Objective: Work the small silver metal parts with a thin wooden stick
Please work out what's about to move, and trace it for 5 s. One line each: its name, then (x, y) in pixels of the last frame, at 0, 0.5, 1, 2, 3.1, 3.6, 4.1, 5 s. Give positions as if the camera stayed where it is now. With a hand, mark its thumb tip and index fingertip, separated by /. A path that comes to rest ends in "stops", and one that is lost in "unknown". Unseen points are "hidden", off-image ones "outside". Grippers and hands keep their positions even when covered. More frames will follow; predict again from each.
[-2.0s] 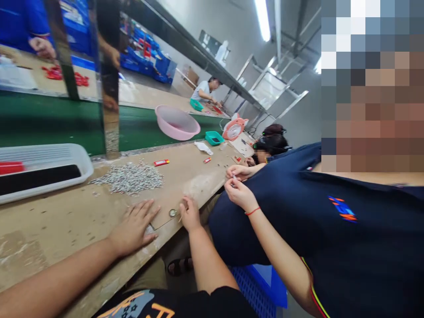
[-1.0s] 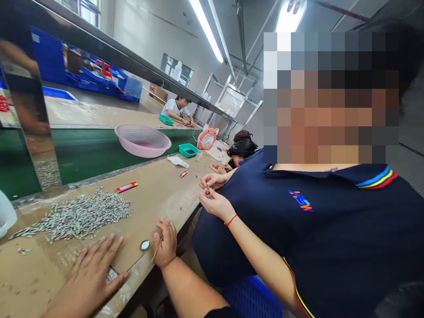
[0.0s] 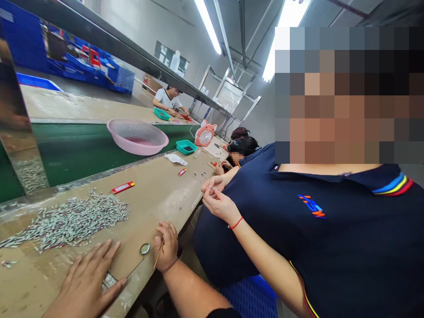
thin wooden stick: (158, 254) (158, 254) (158, 255) (157, 257) (158, 256) (157, 255) outside outside
right hand: (158, 239)/(157, 231) (158, 239)/(156, 230) (158, 240)/(156, 231) (158, 240)/(156, 231) (158, 239)/(156, 232) (156, 239)/(154, 231) outside outside

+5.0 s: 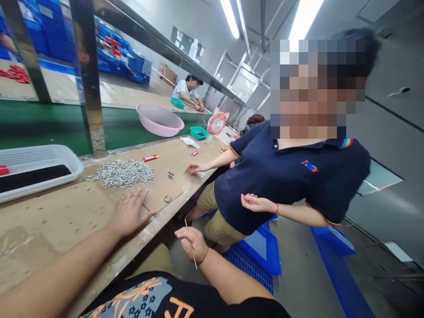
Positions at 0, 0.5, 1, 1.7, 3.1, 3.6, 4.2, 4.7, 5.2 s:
thin wooden stick: (191, 243) (186, 186) (184, 183) (183, 186) (182, 176) (179, 175) (171, 174) (182, 184) (196, 197)
small dark gray metal part: hidden hidden hidden hidden (171, 175) (169, 174) (168, 175) (174, 183) hidden
left hand: (150, 211)/(145, 192) (100, 250)/(109, 221) (98, 261)/(114, 228) (105, 248)/(121, 217) unknown
right hand: (181, 242)/(175, 239) (184, 177)/(182, 174) (179, 177)/(178, 173) (179, 180)/(176, 176) (176, 176)/(169, 171) (172, 174)/(168, 170) (169, 174)/(167, 174) (173, 180)/(169, 178) (187, 198)/(184, 196)

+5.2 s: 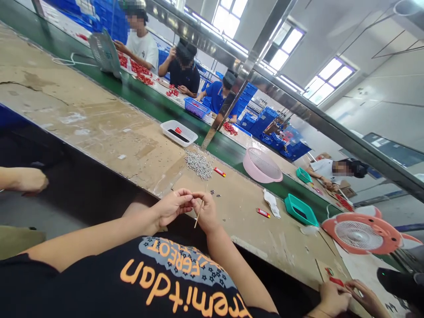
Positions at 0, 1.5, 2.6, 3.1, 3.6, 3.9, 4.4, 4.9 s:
thin wooden stick: (198, 214) (210, 199) (210, 195) (203, 192) stops
left hand: (195, 197)/(191, 196) (177, 189)/(176, 186) (180, 191)/(180, 189) stops
right hand: (192, 200)/(192, 196) (200, 195)/(195, 194) (199, 191)/(195, 194) (190, 190)/(186, 193) stops

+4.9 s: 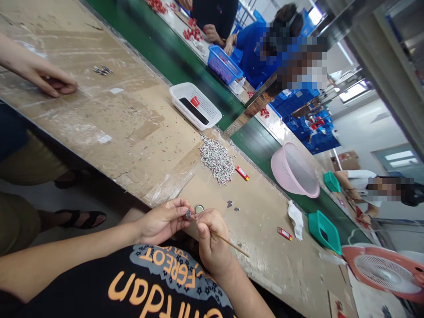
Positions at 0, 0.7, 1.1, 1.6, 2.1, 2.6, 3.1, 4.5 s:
thin wooden stick: (223, 238) (223, 241) (220, 239) (219, 239) (232, 209) (225, 194) (226, 196) (232, 244)
small dark gray metal part: (188, 215) (188, 214) (188, 214) (188, 215) (191, 200) (195, 191) (195, 195) (211, 223)
left hand: (189, 210)/(188, 210) (189, 210)/(188, 210) (189, 210)/(188, 210) (190, 210)/(189, 209) (190, 196)/(191, 194) (195, 188)/(194, 184) (195, 192)/(195, 189) (214, 220)/(212, 219)
right hand: (201, 225)/(194, 230) (201, 227)/(195, 231) (198, 226)/(192, 229) (196, 226)/(190, 229) (233, 191)/(231, 189) (226, 186)/(226, 185) (228, 186)/(226, 186) (214, 231)/(219, 228)

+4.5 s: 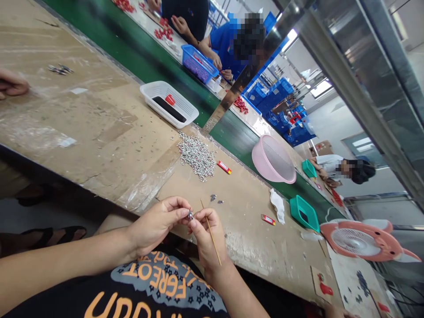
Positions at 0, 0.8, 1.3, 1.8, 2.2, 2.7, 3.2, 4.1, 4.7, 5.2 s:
thin wooden stick: (211, 232) (210, 231) (208, 228) (204, 234) (208, 234) (213, 229) (225, 242) hidden hidden hidden
small dark gray metal part: (189, 216) (191, 217) (188, 213) (187, 214) (173, 204) (124, 152) (115, 141) hidden hidden hidden
tiny silver pin piece: (191, 217) (193, 219) (189, 216) (189, 218) (175, 209) (125, 154) (116, 145) hidden hidden hidden
left hand: (191, 211)/(189, 211) (191, 217)/(192, 218) (189, 212)/(188, 210) (190, 218)/(188, 210) (177, 204)/(177, 188) (132, 150)/(128, 142) (110, 134)/(111, 131) (135, 203)/(143, 198) (134, 201)/(141, 197) (134, 202)/(139, 197)
right hand: (192, 222)/(198, 219) (191, 223)/(197, 220) (189, 222)/(193, 217) (186, 222)/(191, 220) (192, 221)/(195, 216) (200, 216)/(199, 212) (212, 224)/(211, 218) (221, 231)/(219, 225) (208, 189)/(205, 185) unknown

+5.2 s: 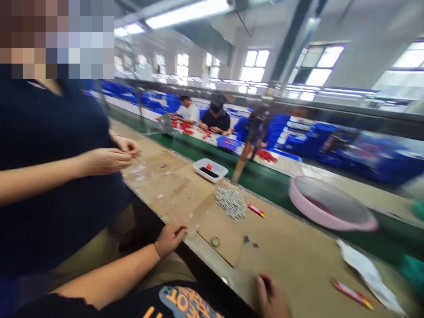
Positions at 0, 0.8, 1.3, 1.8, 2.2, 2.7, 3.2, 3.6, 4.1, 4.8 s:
thin wooden stick: hidden (249, 255) (285, 278) (278, 270) (266, 287) (254, 276) (251, 279) (248, 290) (269, 287) (274, 291)
small dark gray metal part: (247, 238) (247, 238) (247, 238) (269, 248) (246, 256) (241, 257) (236, 257) (235, 257) (229, 255) (230, 257)
left hand: (184, 232)/(187, 230) (209, 244)/(216, 227) (225, 268)/(231, 247) (235, 264)/(240, 248) (245, 254)/(243, 261) (239, 260)/(236, 263) (237, 262)/(239, 262) (236, 259)/(237, 261) (229, 255)/(231, 259) (231, 258)/(232, 263)

